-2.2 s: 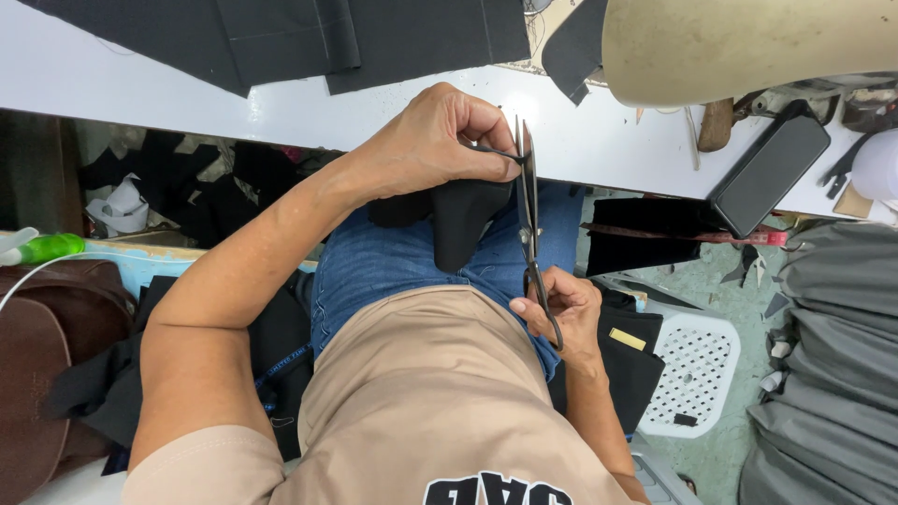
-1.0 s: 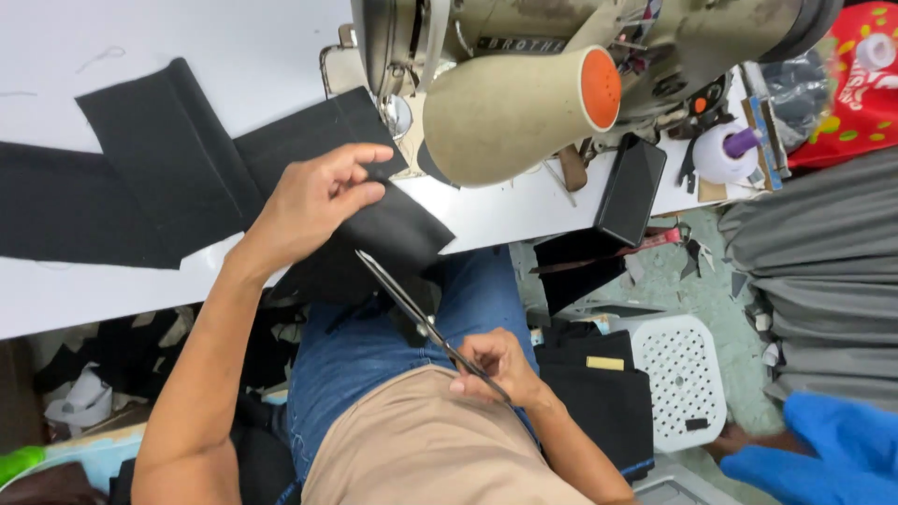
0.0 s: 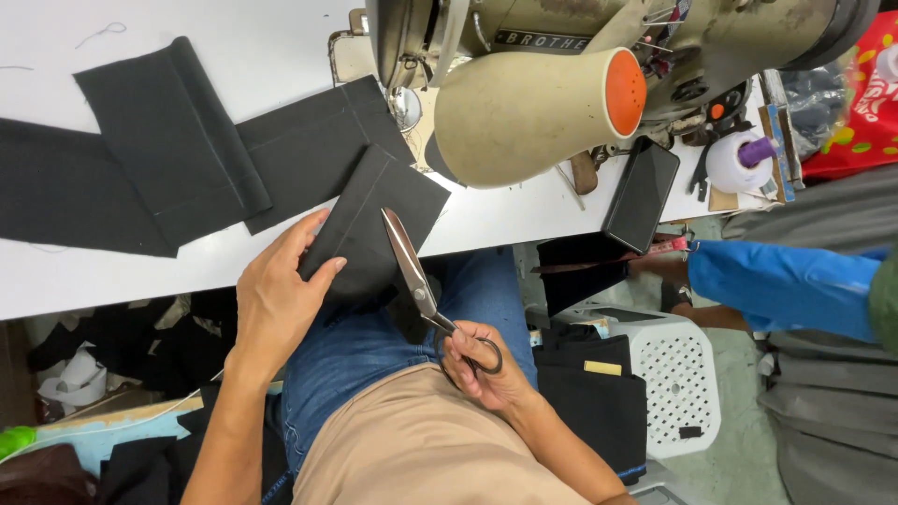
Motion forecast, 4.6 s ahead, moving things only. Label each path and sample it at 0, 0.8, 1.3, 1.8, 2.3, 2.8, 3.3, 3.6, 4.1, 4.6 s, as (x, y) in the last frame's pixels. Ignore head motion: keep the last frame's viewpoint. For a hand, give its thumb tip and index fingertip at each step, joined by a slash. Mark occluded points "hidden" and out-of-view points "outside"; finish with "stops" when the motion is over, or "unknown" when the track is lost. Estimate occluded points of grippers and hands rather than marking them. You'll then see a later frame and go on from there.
large metal tailor scissors: (427, 300) (474, 325) (456, 359) (454, 326) (470, 313) (473, 312) (475, 309) (472, 309) (481, 300) (481, 327)
black fabric piece with folded edge: (372, 224) (353, 335) (401, 420) (398, 393) (406, 381) (418, 372) (414, 372) (402, 368) (368, 327) (356, 334)
left hand: (341, 262)/(326, 209) (374, 341)/(368, 321) (396, 410)/(417, 408) (389, 385)/(402, 374) (410, 364)/(416, 343) (416, 356)/(418, 327) (438, 350)/(423, 342) (427, 350)/(415, 342) (406, 286)/(402, 277) (406, 290)/(404, 278)
right hand: (451, 327)/(455, 355) (424, 385)/(455, 376) (406, 412)/(442, 407) (422, 373)/(447, 377) (430, 367)/(460, 378) (433, 368)/(462, 379) (434, 366)/(465, 378) (432, 367)/(463, 377) (453, 364)/(473, 370) (469, 389)/(493, 396)

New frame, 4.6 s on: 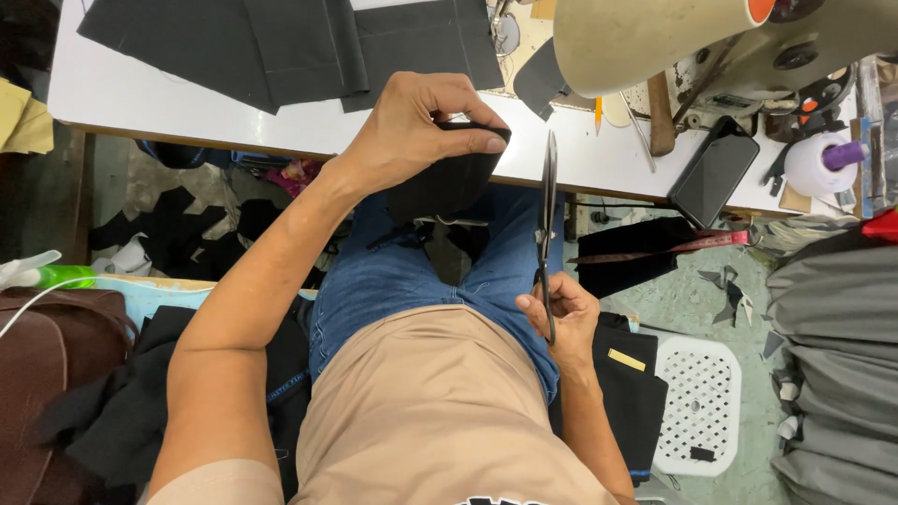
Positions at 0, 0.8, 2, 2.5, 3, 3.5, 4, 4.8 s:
large metal tailor scissors: (544, 238) (518, 256) (507, 259) (544, 241) (600, 153) (601, 115) (624, 117) (624, 117)
black fabric piece with folded edge: (446, 180) (403, 203) (395, 205) (401, 167) (406, 79) (414, 72) (418, 72) (402, 42)
left hand: (506, 143)/(506, 132) (494, 174)/(486, 176) (484, 185)/(477, 183) (469, 107)/(471, 101) (425, 90)/(393, 18) (431, 91)/(403, 21) (452, 82)/(437, 49) (547, 174)/(574, 145)
right hand: (519, 296)/(541, 310) (510, 316)/(528, 327) (492, 318)/(521, 330) (530, 295)/(551, 310) (571, 193)/(600, 227) (580, 132)/(609, 122) (600, 271)/(595, 294) (549, 303)/(552, 297)

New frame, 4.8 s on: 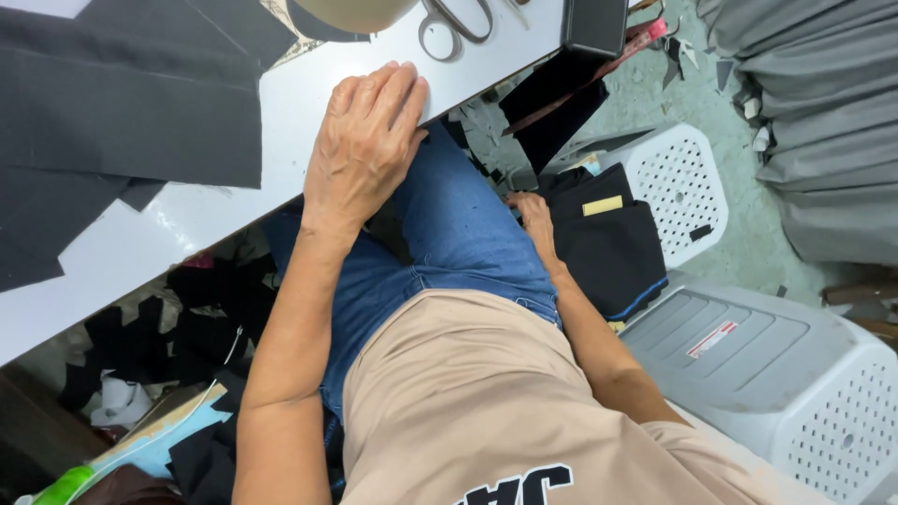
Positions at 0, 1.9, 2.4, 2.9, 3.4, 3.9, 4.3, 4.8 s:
black fabric piece with folded edge: (133, 105) (133, 105) (133, 105) (133, 105) (37, 43) (24, 30) (39, 67) (7, 67)
black fabric piece with folded edge: (49, 203) (49, 203) (49, 203) (49, 203) outside outside outside outside
flat black fabric piece with chalk line: (224, 28) (224, 28) (224, 28) (224, 28) (168, 23) (167, 26) (179, 55) (167, 64)
black smartphone: (596, 24) (596, 24) (596, 24) (596, 24) outside outside stops
right hand: (503, 213)/(503, 203) (315, 106)/(326, 116) (322, 101)/(333, 116) (559, 141)/(529, 153) (608, 29)/(646, 5) (548, 7)/outside outside outside

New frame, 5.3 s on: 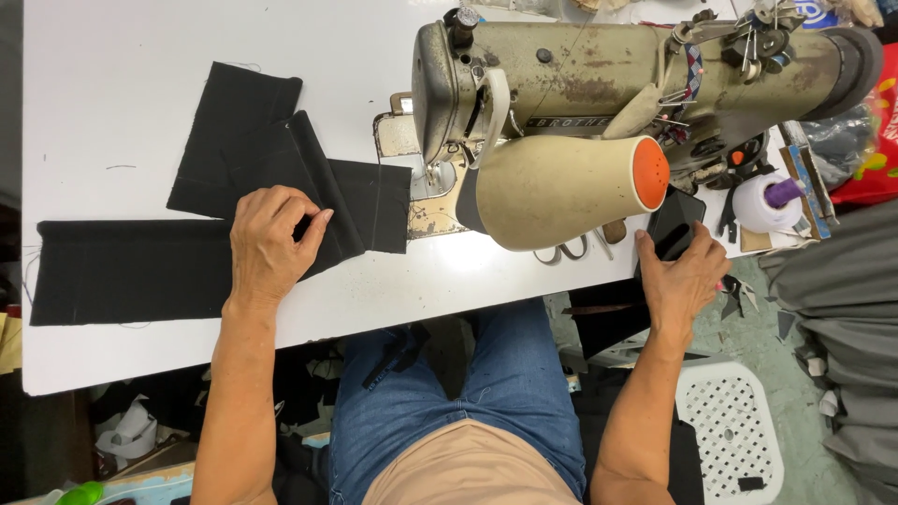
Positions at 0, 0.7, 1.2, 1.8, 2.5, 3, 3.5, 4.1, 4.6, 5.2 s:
black fabric piece with folded edge: (297, 185) (298, 185) (297, 183) (314, 194) (308, 196) (305, 205) (304, 208) (320, 209) (338, 221) (338, 219)
black smartphone: (675, 223) (674, 225) (675, 221) (683, 225) (678, 229) (674, 232) (676, 234) (683, 269) stops
right hand: (638, 235)/(697, 227) (639, 237)/(702, 228) (645, 237)/(715, 223) (654, 237)/(724, 225) (645, 237)/(718, 232) (645, 240)/(718, 239) (649, 239)/(717, 241) (555, 399)/(557, 375) (558, 477)/(533, 451) (557, 468)/(534, 447)

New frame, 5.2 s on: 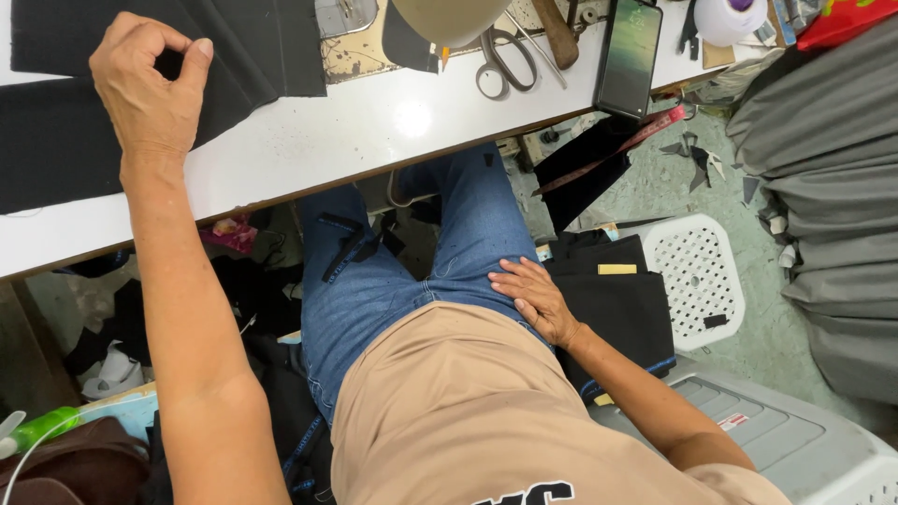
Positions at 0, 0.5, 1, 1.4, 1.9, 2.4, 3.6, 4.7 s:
black fabric piece with folded edge: (222, 42) (221, 41) (221, 41) (223, 41) (182, 17) stops

